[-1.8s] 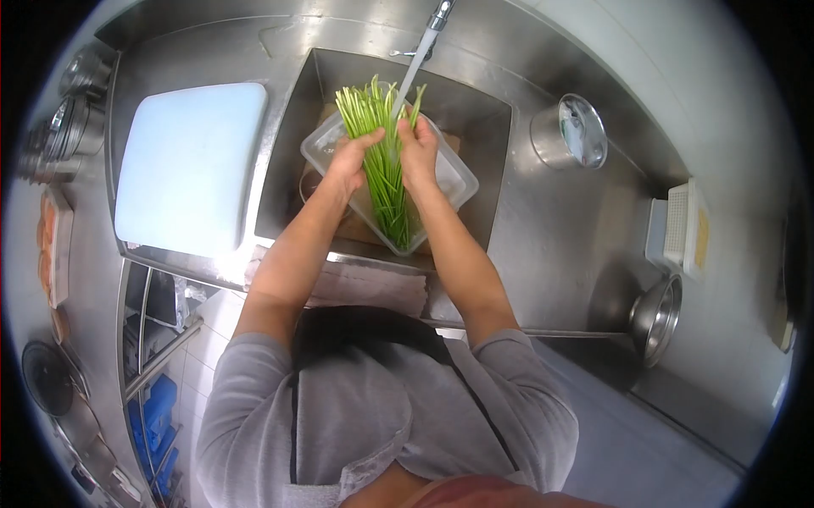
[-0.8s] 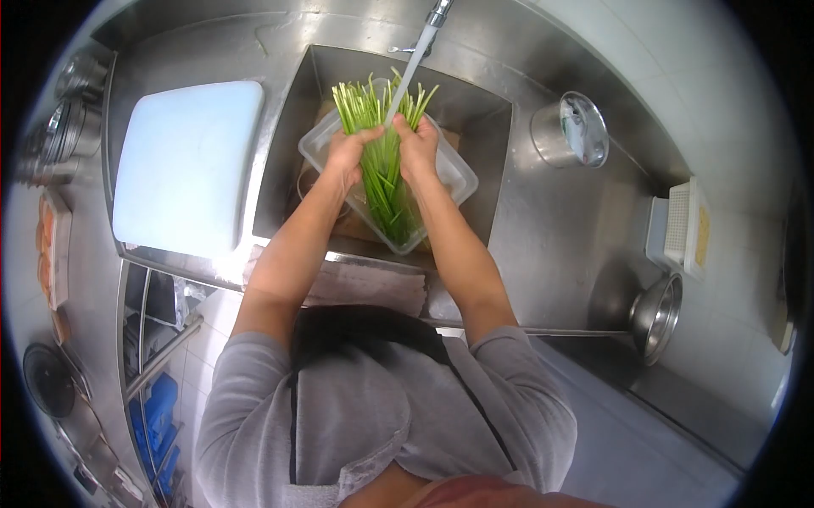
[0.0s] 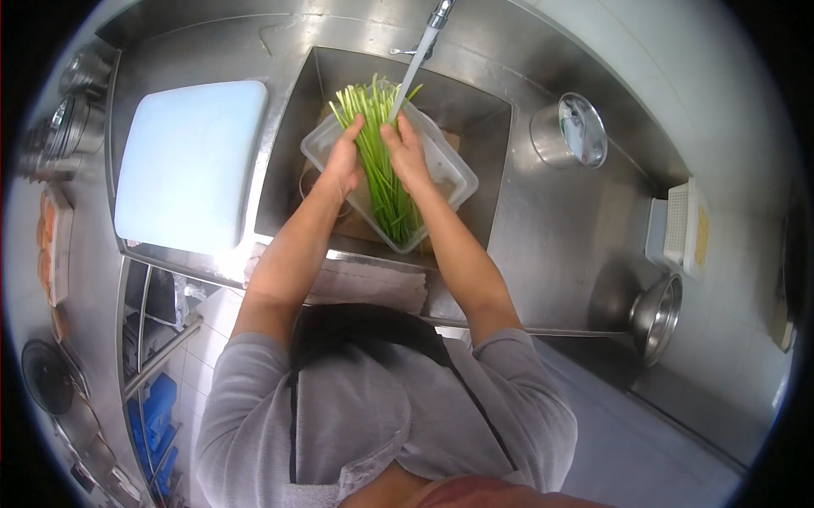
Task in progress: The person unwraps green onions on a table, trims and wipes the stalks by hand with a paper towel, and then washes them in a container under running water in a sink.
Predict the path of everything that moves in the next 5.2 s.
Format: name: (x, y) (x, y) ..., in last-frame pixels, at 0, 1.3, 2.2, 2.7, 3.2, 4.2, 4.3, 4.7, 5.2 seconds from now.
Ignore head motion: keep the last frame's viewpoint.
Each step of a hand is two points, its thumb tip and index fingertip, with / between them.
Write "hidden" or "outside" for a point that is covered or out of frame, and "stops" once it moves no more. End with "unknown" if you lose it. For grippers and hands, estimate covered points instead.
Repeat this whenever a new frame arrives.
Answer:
bunch of green onions: (379, 159) (394, 162) (395, 165) (398, 164) (382, 154) (393, 155) (390, 156) (403, 146) (395, 149)
left hand: (362, 116)/(380, 119) (375, 107)/(394, 105) (409, 150)/(392, 101) (415, 150)/(413, 132) (392, 120)/(386, 104) (379, 110)/(387, 109) (376, 103)/(386, 104) (402, 104)/(402, 95) (386, 108)/(384, 99)
right hand: (386, 126)/(392, 113) (380, 135)/(386, 119) (399, 96)/(390, 106) (394, 82)/(386, 87) (409, 89)/(390, 94) (406, 119)/(406, 109) (394, 121)/(403, 106) (408, 102)/(403, 98) (395, 106)/(396, 99)

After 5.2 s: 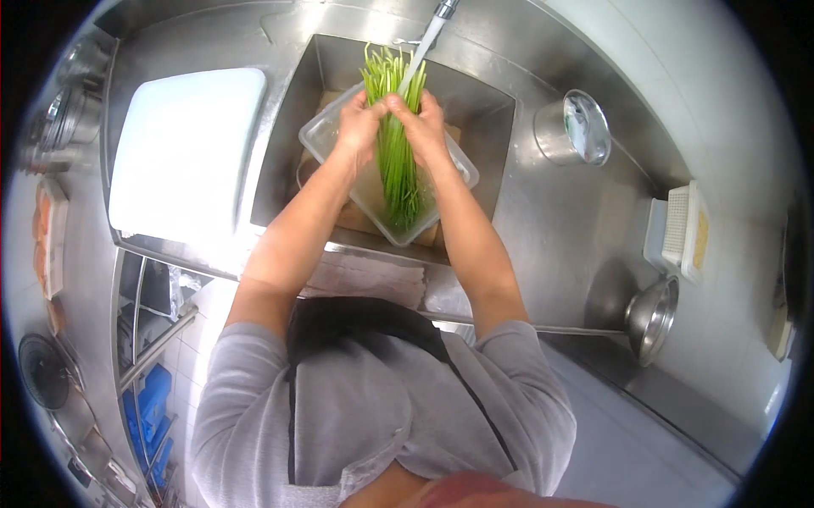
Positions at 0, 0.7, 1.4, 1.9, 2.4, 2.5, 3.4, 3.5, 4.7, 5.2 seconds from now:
bunch of green onions: (396, 140) (376, 151) (388, 152) (378, 154) (392, 150) (390, 149) (387, 150) (387, 151) (396, 149) (405, 152)
left hand: (388, 98)/(386, 89) (362, 105)/(361, 100) (386, 117)/(387, 106) (373, 114)/(372, 107) (384, 116)/(384, 102) (382, 119)/(381, 103) (384, 119)/(383, 105) (385, 123)/(385, 107) (368, 89)/(392, 91) (417, 136)/(396, 105)
right hand: (397, 96)/(398, 89) (373, 104)/(370, 103) (410, 97)/(395, 100) (383, 106)/(380, 112) (410, 112)/(406, 103) (407, 114)/(400, 105) (392, 122)/(394, 110) (392, 119)/(396, 106) (385, 120)/(399, 97) (387, 118)/(394, 99)

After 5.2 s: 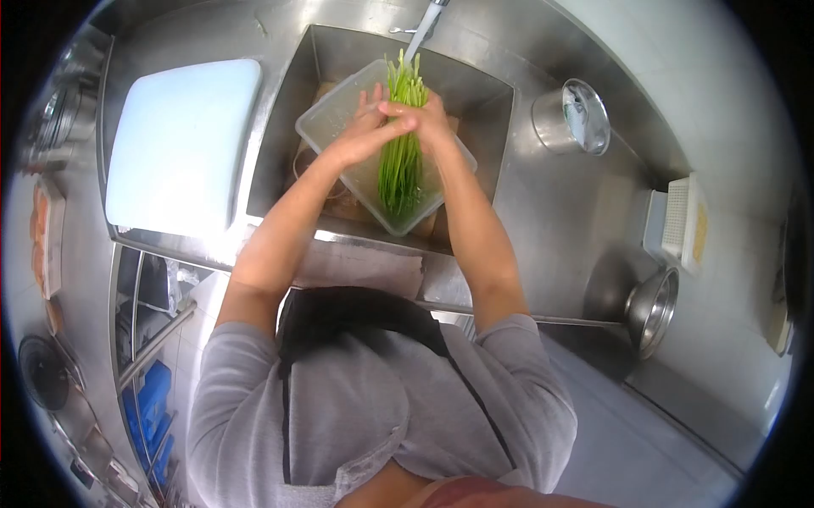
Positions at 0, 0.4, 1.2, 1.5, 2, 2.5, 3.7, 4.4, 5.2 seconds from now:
bunch of green onions: (402, 140) (402, 143) (398, 126) (399, 104) (404, 80) (387, 63) (277, 34) (355, 80) (381, 103)
left hand: (413, 123)/(392, 94) (389, 136)/(384, 118) (379, 120)/(382, 84) (427, 106)/(423, 48) (449, 63)/(437, 13) outside outside (390, 69)/(394, 42) (423, 105)/(436, 72)
right hand: (384, 106)/(390, 88) (369, 104)/(386, 91) (372, 99)/(376, 80) (375, 42)/(379, 37) (349, 19)/outside (357, 98)/(383, 34) (410, 92)/(408, 81) (386, 38)/outside outside

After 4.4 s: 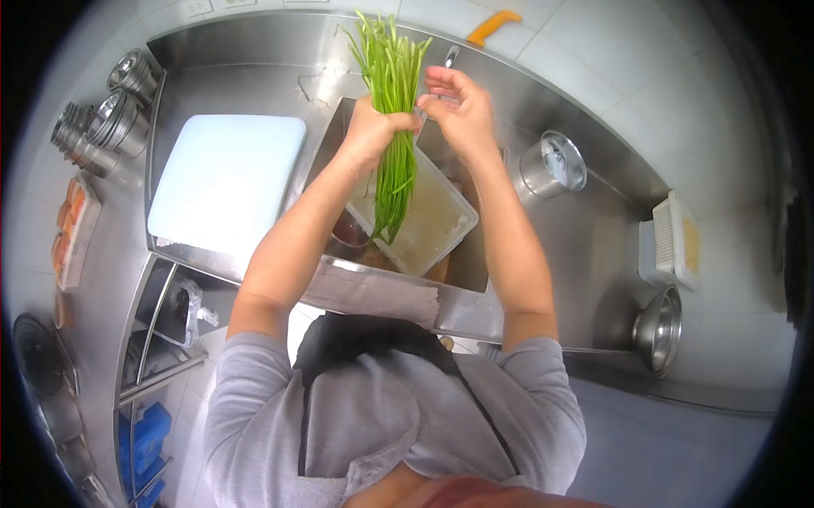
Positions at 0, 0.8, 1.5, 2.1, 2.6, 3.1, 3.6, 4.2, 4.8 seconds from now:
bunch of green onions: (394, 127) (414, 137) (420, 145) (422, 175) (419, 181) (425, 187) (401, 223) (406, 217) (404, 215)
left hand: (417, 120)/(418, 104) (438, 139)/(444, 122) (444, 138)/(446, 111) (426, 149)/(422, 140) (412, 137)/(424, 142) (413, 151)/(411, 150) (386, 186)/(387, 191) (392, 177)/(388, 182) (391, 176)/(390, 184)
right hand: (415, 99)/(429, 72) (429, 69)/(432, 49) (443, 105)/(446, 84) (407, 133)/(410, 123) (425, 133)/(421, 135) (409, 155)/(410, 148) (395, 188)/(401, 185) (405, 182)/(407, 175) (398, 184)/(400, 177)

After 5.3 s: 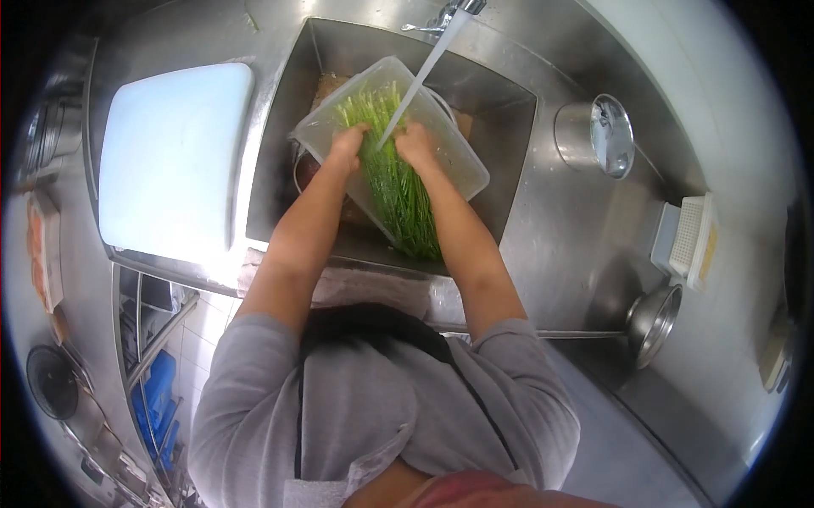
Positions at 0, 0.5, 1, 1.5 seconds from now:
bunch of green onions: (392, 171) (402, 165) (416, 167) (416, 178)
left hand: (367, 120)/(373, 128) (397, 114)/(401, 108) (431, 95)/(439, 98) (432, 84)/(409, 62)
right hand: (396, 130)/(404, 123) (391, 145)/(399, 112) (390, 138)/(404, 94) (390, 160)/(395, 136)

